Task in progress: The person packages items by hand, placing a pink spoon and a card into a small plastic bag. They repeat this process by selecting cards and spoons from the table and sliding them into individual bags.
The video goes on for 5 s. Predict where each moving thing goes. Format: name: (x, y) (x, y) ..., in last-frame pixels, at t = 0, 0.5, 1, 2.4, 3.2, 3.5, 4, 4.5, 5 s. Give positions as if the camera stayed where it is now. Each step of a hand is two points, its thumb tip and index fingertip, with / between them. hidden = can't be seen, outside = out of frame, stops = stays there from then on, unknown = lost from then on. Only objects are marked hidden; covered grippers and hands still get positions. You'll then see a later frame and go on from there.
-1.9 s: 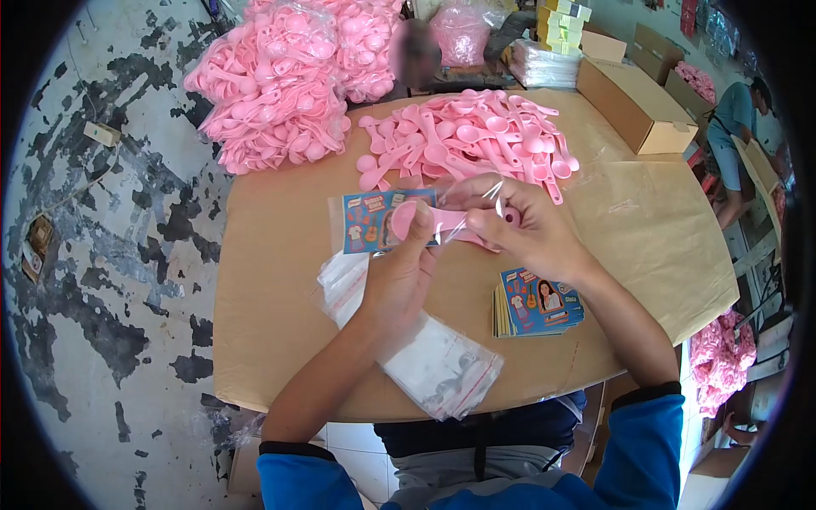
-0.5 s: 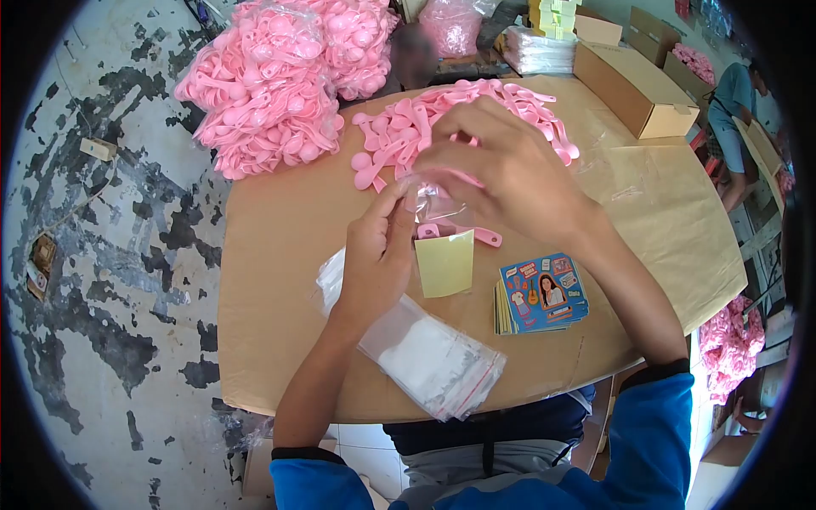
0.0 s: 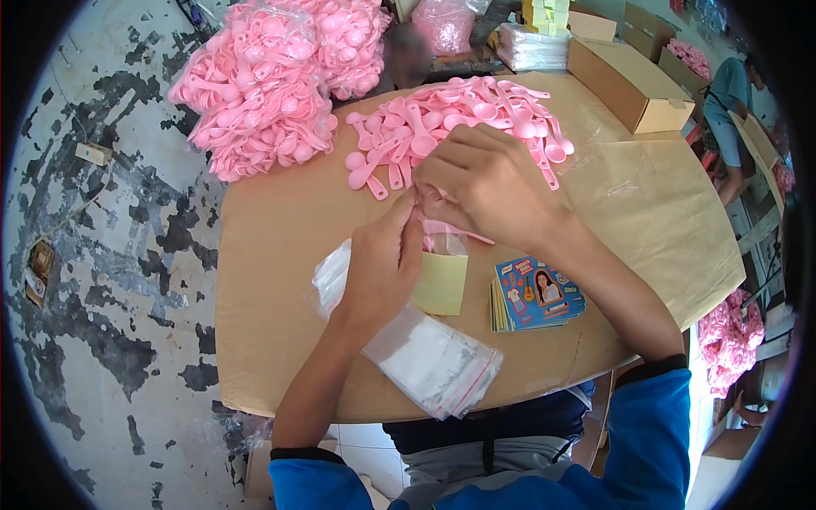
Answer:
clear plastic bag: (442, 255) (435, 227) (431, 218) (472, 267) (469, 287) (470, 288) (481, 264) (705, 344) hidden
blue picture card with yellow back: (441, 283) (439, 252) (434, 237) (473, 275) (470, 295) (471, 297) (481, 268) (703, 346) hidden
pink plastic spoon: (427, 242) (417, 214) (414, 203) (459, 221) (457, 237) (458, 238) (459, 220) hidden hidden
left hand: (414, 219)/(415, 190) (404, 190)/(406, 174) (398, 184)/(417, 177) (435, 230)/(450, 221) (419, 248)/(447, 253) (422, 250)/(434, 267) (466, 278)/(441, 244) (446, 249)/(442, 204) (446, 256)/(449, 223)
right hand: (432, 198)/(432, 179) (658, 128)/(649, 132) (572, 167)/(559, 160) (502, 223)/(480, 212) (524, 245)/(509, 256) (525, 242)/(508, 255) (523, 212)/(508, 179) (717, 338)/(724, 320) (590, 375)/(593, 345)

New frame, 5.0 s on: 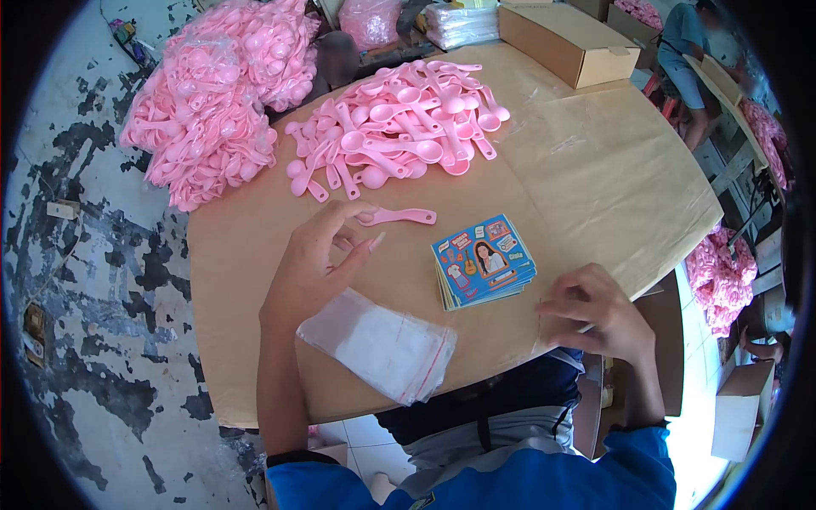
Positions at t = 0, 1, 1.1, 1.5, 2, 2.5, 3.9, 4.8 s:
left hand: (375, 245)/(372, 212) (334, 238)/(333, 218) (337, 240)/(337, 221) (342, 244)/(340, 226) (345, 244)/(345, 226) (334, 246)/(331, 230) (331, 267)/(320, 259) (355, 362)/(361, 342)
right hand: (556, 342)/(552, 310) (519, 151)/(510, 127) (518, 152)/(508, 126) (539, 131)/(541, 109) (541, 115)/(543, 88) (566, 79)/(561, 68) (496, 121)/(477, 111) (383, 290)/(386, 288)

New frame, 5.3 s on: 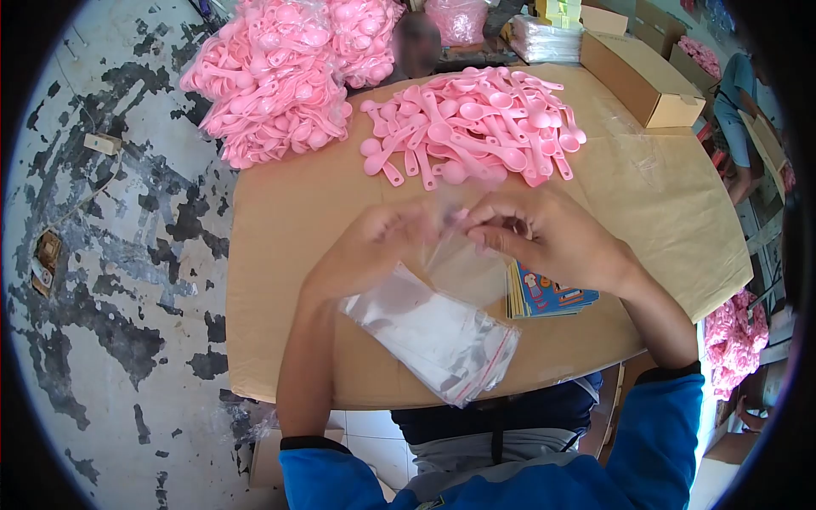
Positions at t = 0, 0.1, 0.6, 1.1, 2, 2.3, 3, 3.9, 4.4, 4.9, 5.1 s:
clear plastic bag: (462, 252) (450, 234) (468, 219) (490, 258) (421, 191) (424, 201) (403, 196) (373, 197) (369, 199) (375, 197) (380, 197)
blue picture card with yellow back: (553, 289) (553, 289) (553, 289) (553, 289) (553, 289) (553, 289) (539, 195) (489, 188) (489, 183) (484, 201) (489, 200)
left hand: (438, 230)/(452, 218) (432, 191)/(447, 180) (490, 227)/(477, 186) (503, 307)/(496, 223) (438, 207)/(479, 157) (466, 202)/(484, 193) (453, 196)/(461, 188) (409, 176)/(418, 163) (406, 178)/(409, 150) (419, 183)/(427, 154) (422, 184)/(428, 159)
right hand: (482, 236)/(477, 228) (486, 248)/(476, 237) (491, 200)/(483, 190) (505, 240)/(482, 199) (509, 187)/(502, 170) (553, 248)/(546, 220) (549, 208)/(543, 197) (501, 207)/(495, 199) (505, 204)/(495, 192) (499, 219)/(491, 207) (504, 214)/(495, 203)

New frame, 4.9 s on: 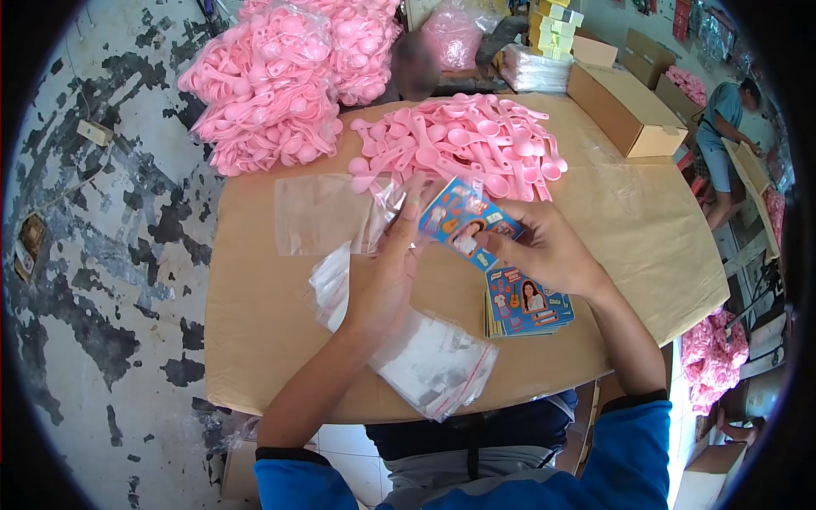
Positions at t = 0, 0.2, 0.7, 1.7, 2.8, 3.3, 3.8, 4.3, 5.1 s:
clear plastic bag: (366, 215) (370, 216) (366, 215) (458, 259) (369, 209) (409, 220) (486, 193) (430, 229) (434, 248)
blue picture card with yellow back: (471, 224) (476, 224) (472, 223) (420, 256) (341, 212) (377, 222) (411, 236) (440, 248) (438, 273)
pink plastic spoon: hidden hidden hidden hidden (485, 180) (451, 219) (484, 194) (429, 229) (434, 244)
left hand: (410, 205)/(417, 178) (412, 205)/(417, 182) (410, 204)/(416, 180) (479, 271)/(465, 196) (374, 194)/(369, 171) (400, 203)/(411, 182) (453, 220)/(406, 169) (455, 240)/(465, 227) (411, 218)/(418, 193)
right hand: (482, 242)/(475, 230) (487, 238)/(478, 227) (483, 240)/(475, 229) (468, 248)/(456, 248) (518, 192)/(511, 190) (480, 209)/(457, 204) (509, 146)/(526, 143) (456, 163)/(453, 143) (443, 208)/(426, 184)

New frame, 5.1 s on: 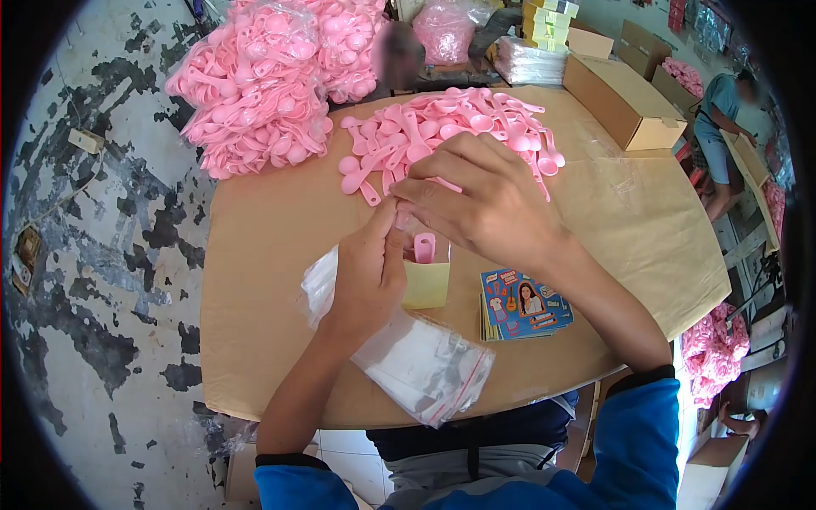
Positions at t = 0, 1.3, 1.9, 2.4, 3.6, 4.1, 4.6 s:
clear plastic bag: (425, 252) (416, 231) (431, 274) (452, 269) (470, 262) (627, 410) hidden
blue picture card with yellow back: (426, 284) (421, 260) (429, 294) (453, 278) (469, 276) (627, 413) hidden
pink plastic spoon: (425, 249) (423, 225) (434, 243) (448, 226) hidden hidden hidden
left hand: (400, 222)/(407, 195) (402, 199)/(428, 197) (412, 211)/(429, 191) (422, 234)/(440, 211) (444, 281)/(422, 264) (338, 208)/(333, 178) (398, 397)/(400, 377)
right hand: (432, 211)/(413, 187) (596, 115)/(586, 100) (456, 240)/(440, 222) (479, 224)/(458, 209) (484, 244)/(465, 212) (686, 283)/(692, 248) (417, 328)/(431, 312)

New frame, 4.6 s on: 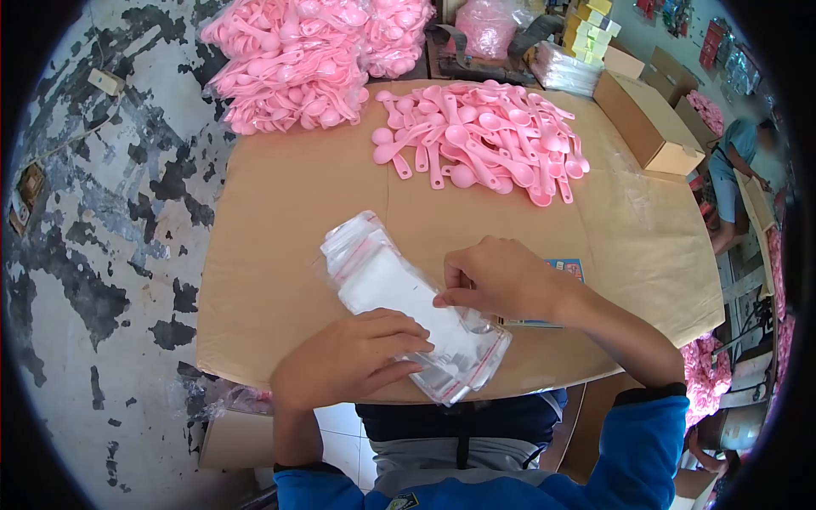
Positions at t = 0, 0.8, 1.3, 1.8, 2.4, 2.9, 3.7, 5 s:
clear plastic bag: (418, 306) (476, 300) (439, 162) (413, 164) (416, 176) (428, 170) (482, 209) (430, 171)
blue picture card with yellow back: (561, 273) (561, 273) (555, 281) (538, 200) (537, 198) (508, 206) (453, 202) (389, 168)
left hand: (420, 369)/(424, 349) (505, 303)/(508, 264) (445, 155)/(467, 155) (474, 173)/(468, 166) (482, 179)/(477, 169) (506, 203)/(507, 191) (516, 225)/(498, 165) (432, 152)/(421, 127)
right hand: (444, 301)/(456, 288) (563, 252)/(550, 241) (561, 276)/(566, 261) (549, 201)/(539, 207) (549, 202)/(537, 201) (527, 229)/(512, 215) (524, 206)/(516, 222) (507, 202)/(510, 144)

